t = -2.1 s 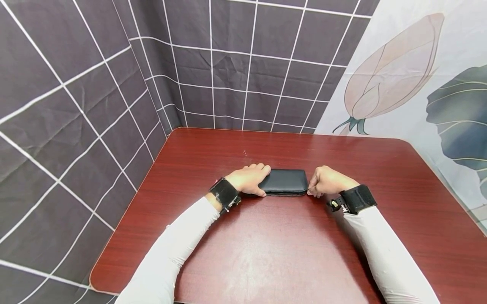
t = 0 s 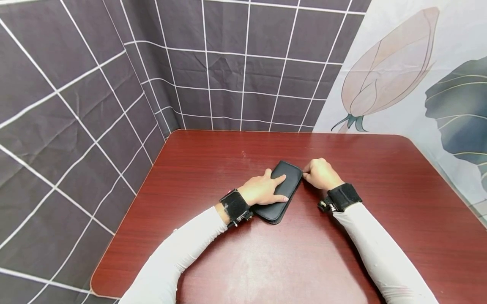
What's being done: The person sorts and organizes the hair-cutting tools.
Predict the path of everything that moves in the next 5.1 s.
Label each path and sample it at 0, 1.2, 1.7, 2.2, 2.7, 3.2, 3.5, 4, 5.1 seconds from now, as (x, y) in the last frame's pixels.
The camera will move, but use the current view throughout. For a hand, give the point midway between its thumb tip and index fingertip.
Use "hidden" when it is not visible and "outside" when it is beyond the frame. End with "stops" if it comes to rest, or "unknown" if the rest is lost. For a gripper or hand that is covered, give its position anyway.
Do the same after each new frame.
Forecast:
right hand: (310, 177) (313, 183) (311, 186) (309, 190) (309, 193) (309, 194) (308, 194) (307, 194) (299, 187)

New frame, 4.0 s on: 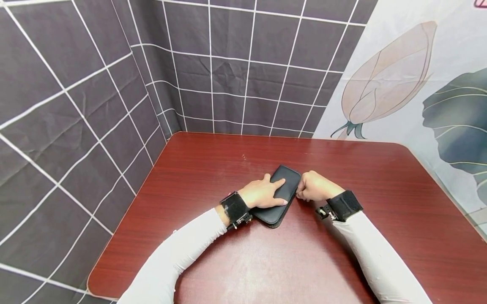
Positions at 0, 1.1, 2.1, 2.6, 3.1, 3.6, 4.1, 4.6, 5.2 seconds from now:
right hand: (307, 198) (298, 191) (300, 196) (302, 199) (303, 200) (299, 196) (297, 194) (303, 196) (305, 198)

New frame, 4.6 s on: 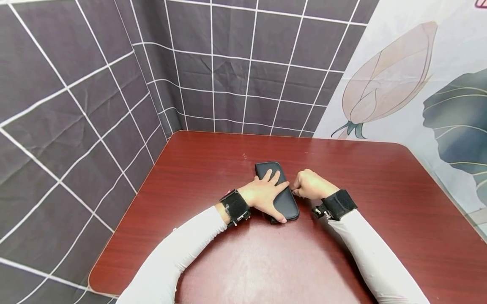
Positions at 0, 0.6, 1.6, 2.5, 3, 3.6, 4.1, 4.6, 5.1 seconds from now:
black zippered tool case: (276, 191) (276, 191) (273, 189) (271, 190) (271, 191) (271, 191) (271, 191) (266, 187) (265, 188)
right hand: (303, 195) (305, 198) (298, 194) (296, 190) (298, 192) (306, 198) (308, 198) (299, 188) (295, 184)

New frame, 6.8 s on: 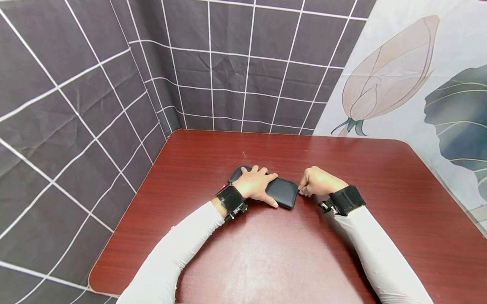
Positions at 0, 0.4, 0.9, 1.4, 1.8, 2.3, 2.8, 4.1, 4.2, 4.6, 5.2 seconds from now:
right hand: (307, 193) (306, 194) (303, 188) (301, 184) (301, 184) (304, 187) (305, 191) (307, 192) stops

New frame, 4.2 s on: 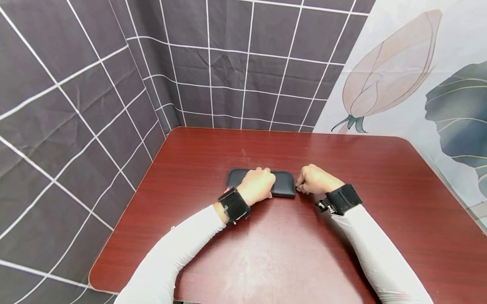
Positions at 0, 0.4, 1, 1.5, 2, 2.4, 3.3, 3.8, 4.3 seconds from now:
left hand: (273, 192) (273, 191) (274, 192) (274, 191) (274, 191) (274, 190) (267, 181) (244, 170) unknown
right hand: (307, 191) (307, 191) (308, 193) (307, 196) (307, 197) (307, 197) (300, 198) (300, 197) unknown

